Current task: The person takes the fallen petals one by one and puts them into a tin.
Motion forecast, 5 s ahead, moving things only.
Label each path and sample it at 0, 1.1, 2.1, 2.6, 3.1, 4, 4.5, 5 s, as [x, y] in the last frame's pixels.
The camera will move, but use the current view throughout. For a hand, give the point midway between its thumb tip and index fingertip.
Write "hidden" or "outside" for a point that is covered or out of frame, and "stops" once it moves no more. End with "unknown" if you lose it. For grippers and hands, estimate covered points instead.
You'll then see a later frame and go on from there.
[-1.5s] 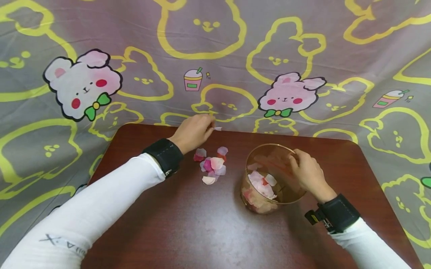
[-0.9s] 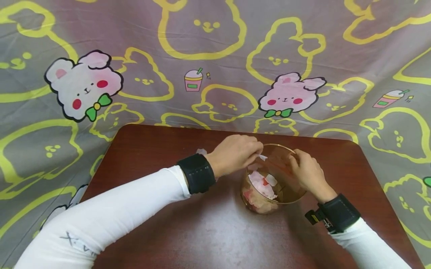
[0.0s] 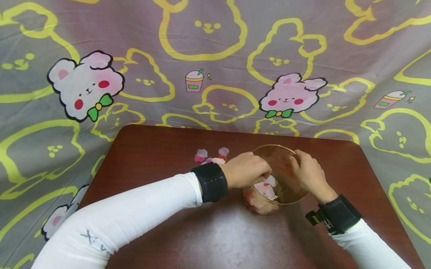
pale pink petal: [202, 153] hidden hidden hidden hidden [257, 138] [269, 174] [267, 173]
left hand: [254, 178] [212, 137] [190, 159] [187, 158] [189, 141] [244, 142] [256, 173] [255, 180]

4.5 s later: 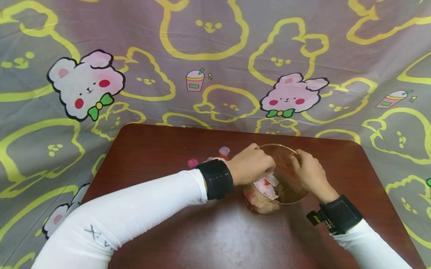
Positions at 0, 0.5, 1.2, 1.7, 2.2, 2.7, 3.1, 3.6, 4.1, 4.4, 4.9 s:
rose pink petal: [193, 163] [193, 163] [193, 163] [193, 163] [196, 163] [194, 165] [192, 168] [198, 149] [234, 133] [253, 140] [277, 170]
left hand: [254, 172] [253, 180] [253, 154] [208, 144] [190, 160] [184, 165] [182, 166] [189, 149] [224, 136] [243, 142] [263, 169]

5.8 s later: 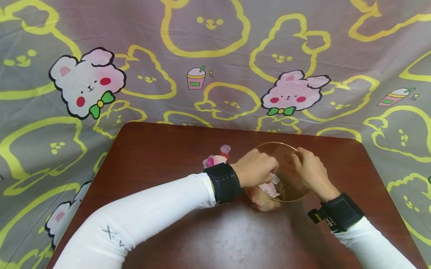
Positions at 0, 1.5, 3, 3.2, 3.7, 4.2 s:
lilac petal: hidden [206, 162] [212, 143] [218, 134] [250, 135] [270, 164]
left hand: [261, 174] [199, 160] [199, 142] [206, 133] [235, 134] [254, 159]

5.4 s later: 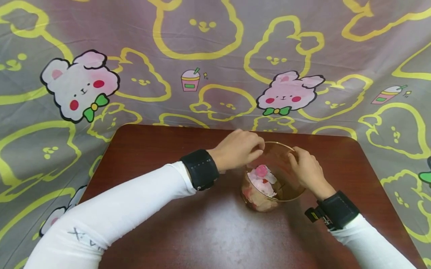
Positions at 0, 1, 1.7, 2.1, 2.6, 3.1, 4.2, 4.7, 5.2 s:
light pink petal: [216, 162] [216, 162] [213, 165] [213, 159] [213, 149] [219, 132] [269, 166] hidden hidden
left hand: [251, 151] [207, 155] [200, 165] [201, 160] [202, 148] [208, 134] [254, 164] [252, 179] [249, 156]

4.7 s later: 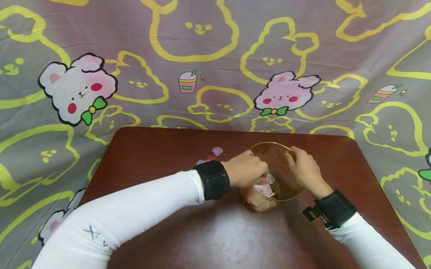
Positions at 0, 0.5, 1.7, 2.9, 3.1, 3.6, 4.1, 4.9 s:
cream white petal: hidden hidden [202, 185] [198, 161] [200, 150] [215, 127] [249, 136] [260, 176]
left hand: [250, 179] [247, 156] [191, 184] [187, 163] [188, 153] [203, 132] [233, 138] [247, 170]

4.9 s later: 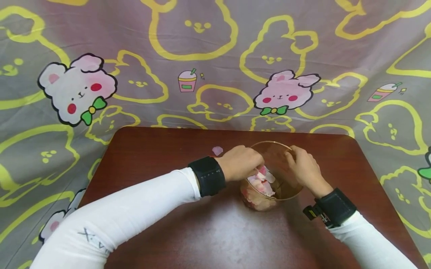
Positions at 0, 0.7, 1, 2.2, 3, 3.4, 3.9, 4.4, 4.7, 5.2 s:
magenta petal: [202, 170] [202, 170] [202, 170] [202, 171] [202, 166] [203, 158] [211, 141] [236, 144] [247, 150] [269, 152]
pale lilac petal: [214, 167] [214, 167] [214, 167] [214, 167] [213, 164] [211, 159] [214, 144] [240, 150] [241, 165] hidden
left hand: [247, 169] [234, 146] [215, 149] [191, 173] [188, 165] [189, 155] [199, 139] [224, 141] [236, 147] [256, 150]

